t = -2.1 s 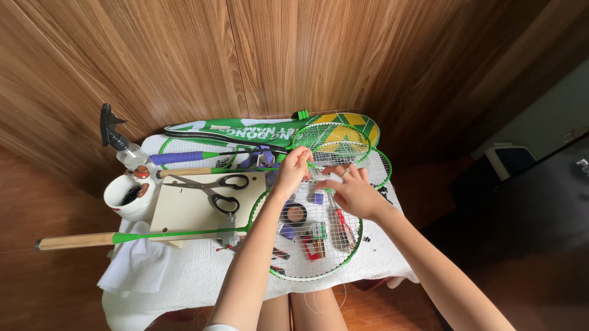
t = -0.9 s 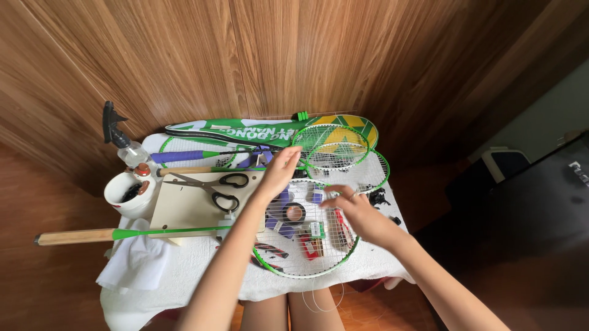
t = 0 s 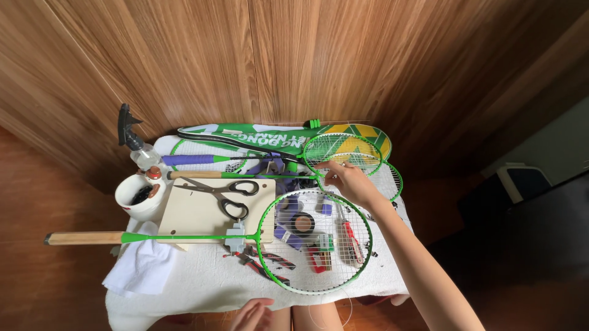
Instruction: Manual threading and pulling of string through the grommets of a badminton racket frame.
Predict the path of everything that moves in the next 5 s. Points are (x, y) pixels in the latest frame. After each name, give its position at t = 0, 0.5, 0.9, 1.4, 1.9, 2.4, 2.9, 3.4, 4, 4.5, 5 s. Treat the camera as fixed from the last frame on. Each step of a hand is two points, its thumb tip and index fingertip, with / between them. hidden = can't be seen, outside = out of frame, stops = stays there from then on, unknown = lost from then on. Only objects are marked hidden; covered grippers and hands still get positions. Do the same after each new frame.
thin white racket string: (321, 184) (322, 184) (320, 183) (320, 185) (320, 186) (341, 173) (320, 189) (319, 188) (318, 191) stops
left hand: (262, 303)/(272, 303) (302, 237)/(321, 234) (289, 206)/(318, 198) (288, 203)/(321, 195) (285, 203)/(322, 195) (281, 201)/(322, 194) (276, 202)/(319, 196) (278, 201)/(321, 197) (281, 201)/(319, 198) (277, 204)/(317, 198) (275, 209)/(314, 200)
right hand: (327, 183)/(317, 166) (328, 179)/(315, 167) (327, 179)/(314, 167) (325, 183)/(314, 173) (323, 185)/(312, 173) (357, 151)/(355, 143) (322, 187)/(319, 185) (326, 184)/(317, 178) (320, 188)/(311, 184) (317, 198)/(313, 192) (316, 198)/(310, 188)

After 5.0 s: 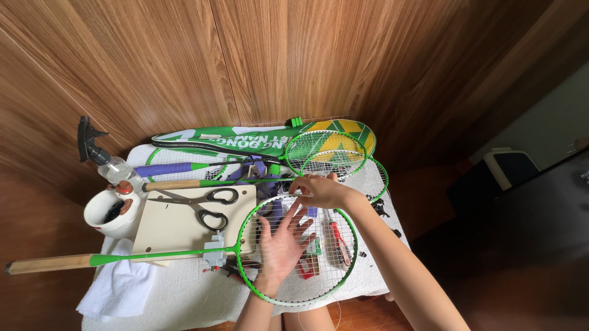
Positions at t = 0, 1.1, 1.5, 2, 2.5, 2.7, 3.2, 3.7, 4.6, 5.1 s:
thin white racket string: (300, 199) (299, 205) (299, 209) (295, 213) (298, 215) (296, 218) (295, 220) (292, 222) (291, 230) (290, 234)
left hand: (257, 217)/(299, 203) (257, 218)/(301, 207) (258, 224)/(298, 210) (257, 225)/(299, 216) (258, 227)/(299, 217) (259, 229)/(301, 219) (255, 236)/(296, 222) (256, 234)/(296, 225) (254, 244)/(293, 232) (254, 246)/(291, 236)
right hand: (299, 202)/(293, 192) (301, 211)/(289, 195) (298, 219)/(279, 192) (298, 221)/(294, 218) (297, 221)/(287, 210) (297, 226)/(285, 211) (293, 230)/(282, 206) (294, 227)/(291, 228) (287, 240)/(276, 216) (291, 243)/(290, 244)

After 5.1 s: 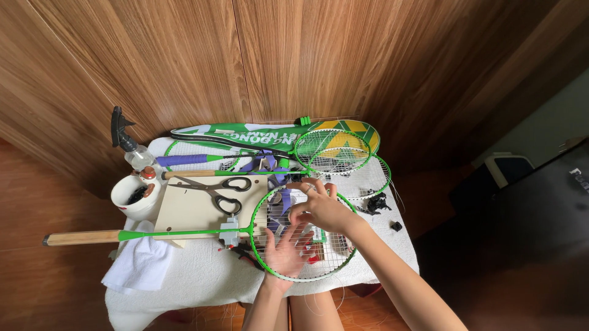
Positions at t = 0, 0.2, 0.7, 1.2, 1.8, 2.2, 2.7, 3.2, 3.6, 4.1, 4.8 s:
thin white racket string: (297, 218) (296, 218) (296, 220) (295, 222) (295, 228) (295, 227) (294, 229) (290, 233) (289, 236) (291, 235) (286, 240)
left hand: (263, 229)/(298, 221) (263, 229)/(298, 222) (264, 229)/(300, 222) (264, 240)/(296, 225) (263, 240)/(297, 230) (263, 240)/(298, 228) (262, 246)/(295, 229) (256, 240)/(296, 232) (255, 242)/(291, 235) (257, 242)/(294, 233) (258, 248)/(293, 236)
right hand: (298, 225)/(298, 225) (299, 224)/(298, 227) (295, 225)/(290, 218) (295, 225)/(290, 219) (299, 231)/(291, 232) (297, 231)/(286, 221) (295, 234)/(284, 224) (296, 235)/(286, 234) (292, 237)/(289, 236) (289, 241)/(281, 227) (292, 244)/(277, 242)

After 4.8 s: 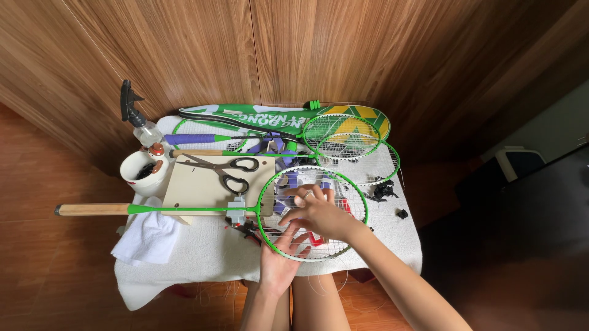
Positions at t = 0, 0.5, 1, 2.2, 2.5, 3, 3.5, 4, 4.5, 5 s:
thin white racket string: (293, 223) (294, 228) (298, 227) (295, 237) (301, 238) (300, 240) (296, 250) (305, 248) (326, 286) (340, 277)
left hand: (264, 230)/(299, 220) (264, 231)/(299, 224) (259, 233)/(299, 225) (258, 239)/(293, 239) (262, 239)/(302, 232) (266, 241)/(303, 235) (262, 245)/(298, 247) (267, 246)/(309, 242) (305, 285)/(318, 289) (338, 278)/(334, 262)
right hand: (299, 228)/(284, 225) (303, 231)/(296, 230) (298, 232)/(289, 217) (309, 244)/(294, 239) (312, 241)/(303, 238) (301, 243)/(290, 229) (302, 252)/(292, 249) (318, 251)/(308, 248) (336, 277)/(335, 276) (337, 290)/(340, 289)

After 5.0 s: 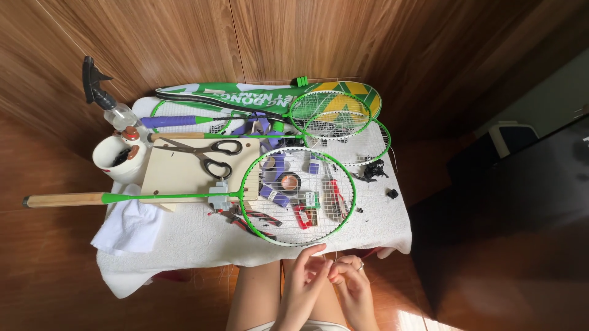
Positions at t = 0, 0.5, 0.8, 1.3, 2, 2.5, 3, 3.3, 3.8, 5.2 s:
thin white racket string: (331, 263) (332, 265) (321, 260) (312, 255) (321, 255) (320, 278) (318, 274) (322, 251) (323, 254) (314, 258)
left hand: (330, 265)/(326, 249) (328, 262)/(331, 249) (317, 265)/(322, 258) (291, 258)/(297, 250) (308, 258)/(309, 262) (313, 288)/(312, 291) (316, 289)/(313, 287) (295, 248)/(306, 235) (296, 249)/(313, 232) (312, 259)/(304, 255)
right hand: (329, 276)/(332, 275) (348, 253)/(345, 244) (327, 260)/(321, 254) (321, 235)/(318, 228) (343, 225)/(344, 208) (329, 284)/(320, 285) (323, 268)/(318, 273) (338, 256)/(331, 260) (335, 264)/(329, 267) (312, 270)/(320, 250)

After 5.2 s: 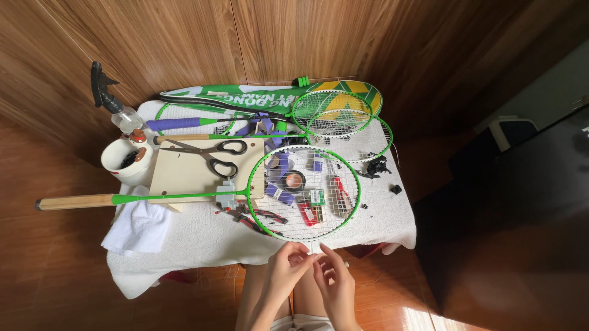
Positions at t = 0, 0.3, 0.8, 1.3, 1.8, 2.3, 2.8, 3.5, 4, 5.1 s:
left hand: (315, 256)/(308, 252) (313, 260)/(316, 261) (304, 236)/(305, 227) (304, 228)/(306, 222) (304, 226)/(305, 220) (305, 227)/(307, 221) (305, 227)/(307, 223) (306, 232)/(312, 227) (306, 240)/(312, 225) (308, 237)/(312, 231)
right hand: (315, 267)/(322, 246) (307, 274)/(318, 263) (328, 273)/(332, 259) (327, 273)/(326, 262) (326, 273)/(323, 263) (323, 272)/(320, 261) (324, 273)/(321, 261) (321, 273)/(319, 262) (319, 274)/(318, 263) (343, 259)/(339, 250)

